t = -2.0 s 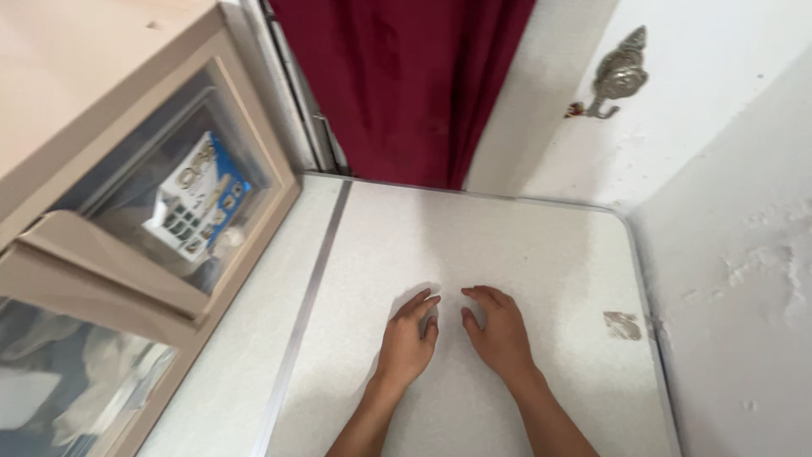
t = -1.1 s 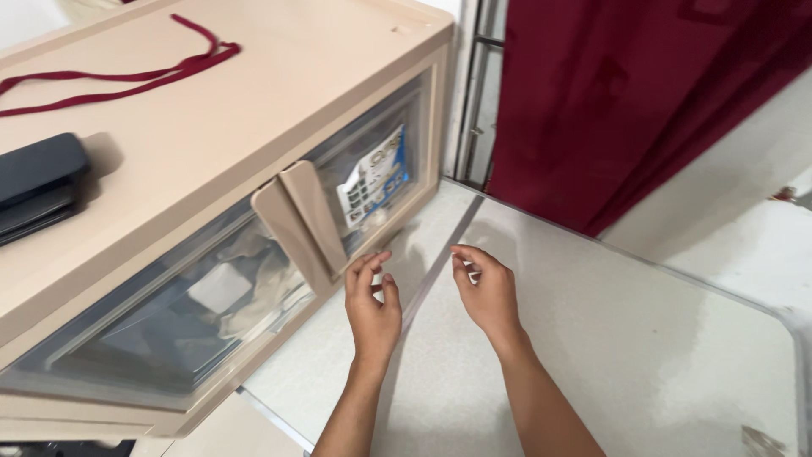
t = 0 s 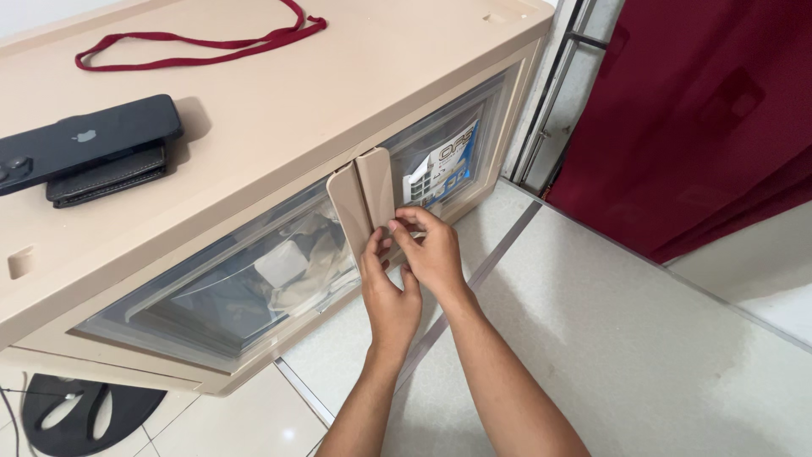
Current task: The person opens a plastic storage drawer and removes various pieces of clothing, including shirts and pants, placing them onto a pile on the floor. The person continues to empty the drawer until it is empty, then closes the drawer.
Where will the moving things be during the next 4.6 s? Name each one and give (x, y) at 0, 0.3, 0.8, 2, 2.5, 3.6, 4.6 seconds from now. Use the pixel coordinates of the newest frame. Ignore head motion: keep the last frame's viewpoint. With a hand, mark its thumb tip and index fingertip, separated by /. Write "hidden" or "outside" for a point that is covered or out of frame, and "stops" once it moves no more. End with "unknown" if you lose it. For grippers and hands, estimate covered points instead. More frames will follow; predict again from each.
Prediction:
clear cabinet door with large label: (434, 163) (435, 166) (441, 172) (558, 191) (595, 166) (599, 164) (604, 174)
left hand: (405, 267)/(378, 231) (404, 267)/(379, 233) (404, 261)/(385, 245) (592, 309)/(586, 290) (635, 282)/(655, 248) (622, 273)/(644, 240) (469, 290)/(466, 257)
right hand: (392, 224)/(395, 214) (397, 224)/(399, 220) (418, 242)/(418, 240) (594, 285)/(609, 270) (668, 254)/(667, 243) (640, 256)/(662, 245) (481, 258)/(481, 252)

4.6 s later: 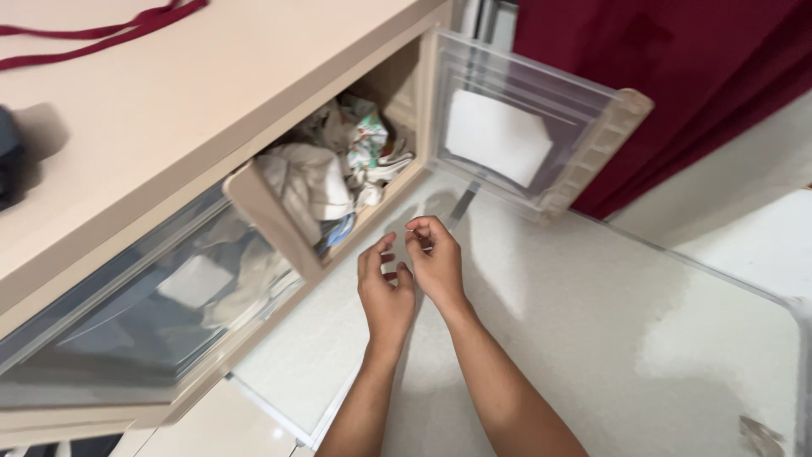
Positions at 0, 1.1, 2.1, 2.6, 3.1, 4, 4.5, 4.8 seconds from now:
clear cabinet door with small sticker: (184, 282) (185, 299) (145, 373) outside outside stops
bunch of white and olive clothes: (307, 184) (307, 184) (307, 184) (307, 184) (272, 204) (276, 197) (311, 196) (345, 205)
left hand: (401, 268)/(393, 236) (319, 284)/(295, 266) (380, 323)/(351, 292) (318, 317)/(297, 298) (250, 251)/(234, 231) (285, 223)/(267, 210) (329, 236)/(294, 222) (378, 239)/(319, 200)
right hand: (410, 234)/(409, 228) (312, 256)/(303, 247) (334, 385)/(307, 391) outside (307, 298)/(291, 284) (303, 204)/(315, 185) (334, 213)/(357, 175) (367, 220)/(381, 187)

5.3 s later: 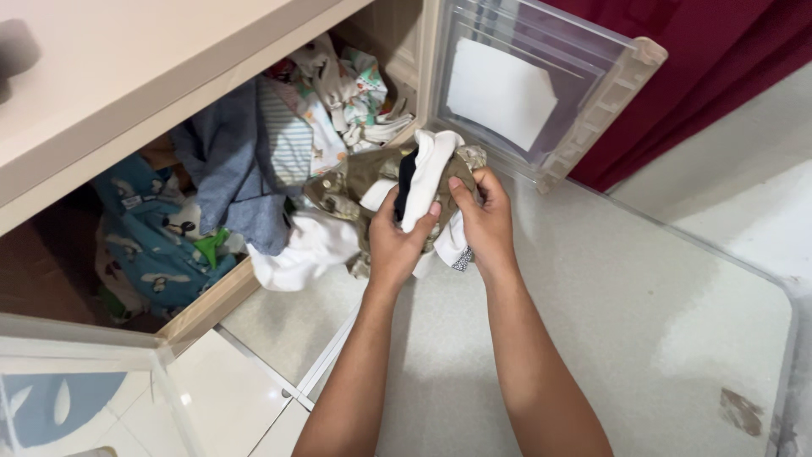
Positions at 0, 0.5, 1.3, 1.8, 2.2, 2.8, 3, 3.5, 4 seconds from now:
bunch of white and olive clothes: (412, 197) (444, 222) (448, 235) (450, 236) (487, 233) (496, 232) (493, 231) (498, 239) (498, 239)
bunch of blue and pale striped clothes: (247, 159) (247, 159) (247, 159) (247, 159) (247, 159) (247, 159) (247, 159) (247, 159) (235, 145)
left hand: (437, 206)/(419, 187) (444, 211)/(400, 189) (440, 246)/(427, 218) (437, 255)/(409, 236) (425, 208)/(431, 200) (486, 238)/(483, 210) (485, 238)/(479, 210) (391, 203)/(368, 168) (299, 196)/(232, 156)
right hand: (452, 180)/(457, 191) (478, 209)/(495, 180) (465, 240)/(490, 223) (494, 233)/(494, 242) (564, 237)/(553, 234) (508, 243)/(526, 217) (511, 239)/(524, 218) (452, 190)/(458, 171) (304, 192)/(308, 155)

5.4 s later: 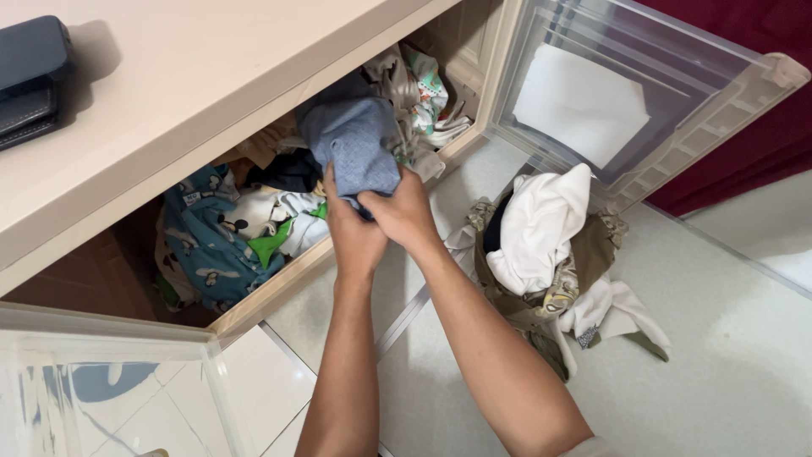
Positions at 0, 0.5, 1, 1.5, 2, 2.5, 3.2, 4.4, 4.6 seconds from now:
bunch of blue and pale striped clothes: (355, 146) (436, 154) (539, 176) (598, 215) (594, 241) (577, 241) (635, 274) (588, 245) (581, 242)
cream garment with orange animal print: (396, 79) (396, 79) (396, 79) (396, 79) (396, 79) (396, 79) (396, 79) (488, 136) (486, 137)
left hand: (392, 193)/(329, 158) (465, 222)/(406, 155) (539, 230)/(531, 170) (613, 279)/(588, 197) (582, 220)/(566, 211) (555, 215)/(515, 196) (645, 263)/(614, 284) (490, 179)/(462, 151) (485, 178)/(482, 170)
right hand: (364, 192)/(369, 167) (449, 188)/(456, 159) (549, 211)/(555, 183) (627, 233)/(640, 204) (651, 240)/(692, 213) (569, 262)/(656, 226) (646, 274)/(702, 268) (616, 258)/(676, 246) (634, 261)/(663, 244)

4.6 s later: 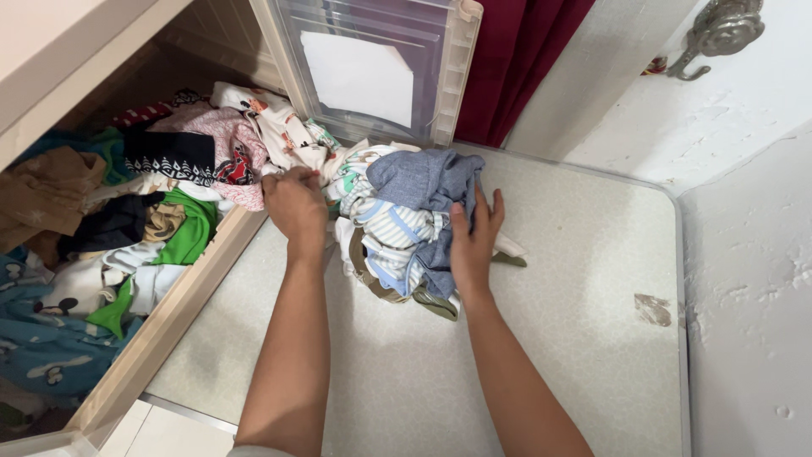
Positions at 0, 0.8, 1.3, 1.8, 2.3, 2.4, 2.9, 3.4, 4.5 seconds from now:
bunch of white and olive clothes: (387, 282) (387, 282) (387, 282) (453, 324) (567, 318) (591, 314) (674, 284) (699, 291) (637, 280)
bunch of blue and pale striped clothes: (416, 206) (394, 225) (423, 251) (424, 272) (532, 278) (561, 278) (672, 259) (686, 243) (774, 240)
cream garment with orange animal print: (292, 140) (396, 183) (419, 181) (428, 195) (552, 198) (589, 196) (753, 178) (745, 170) (728, 169)
left hand: (314, 177)/(309, 171) (498, 243)/(496, 217) (365, 178)/(345, 155) (393, 220)/(382, 191) (504, 226)/(495, 195) (537, 223)/(524, 191) (695, 235)/(663, 173) (658, 223)/(636, 176) (639, 229)/(643, 194)
right hand: (456, 206)/(477, 184) (440, 212)/(488, 175) (523, 195)/(504, 182) (435, 235)/(464, 194) (563, 235)/(589, 201) (599, 235)/(630, 204) (734, 230)/(771, 218) (717, 213)/(795, 194) (672, 214)/(718, 198)

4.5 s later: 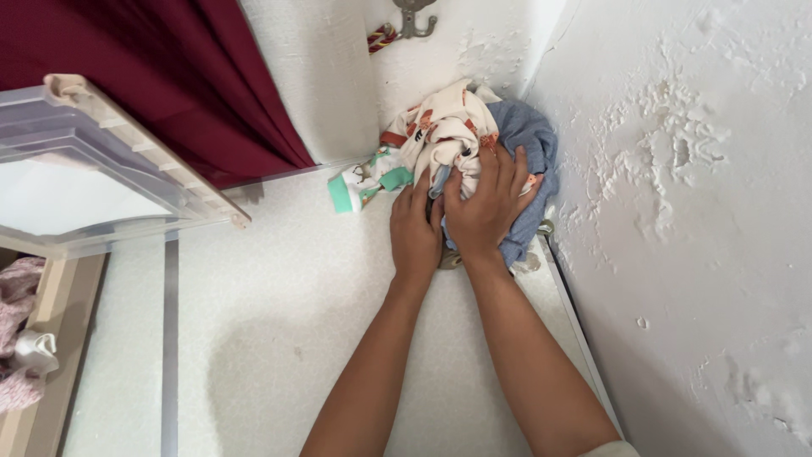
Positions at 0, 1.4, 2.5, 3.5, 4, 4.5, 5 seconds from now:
bunch of white and olive clothes: (450, 258) (407, 248) stops
bunch of blue and pale striped clothes: (523, 178) (396, 262) stops
cream garment with orange animal print: (450, 133) (335, 193) stops
bunch of pink and black patterned clothes: (18, 330) (18, 330) outside outside outside (66, 402) (140, 400)
left hand: (441, 200)/(426, 167) outside outside outside outside outside (97, 399)/(43, 403)
right hand: (458, 174)/(483, 144) (128, 339)/(93, 326) outside outside outside (54, 400)/(17, 387) (115, 348)/(121, 343)

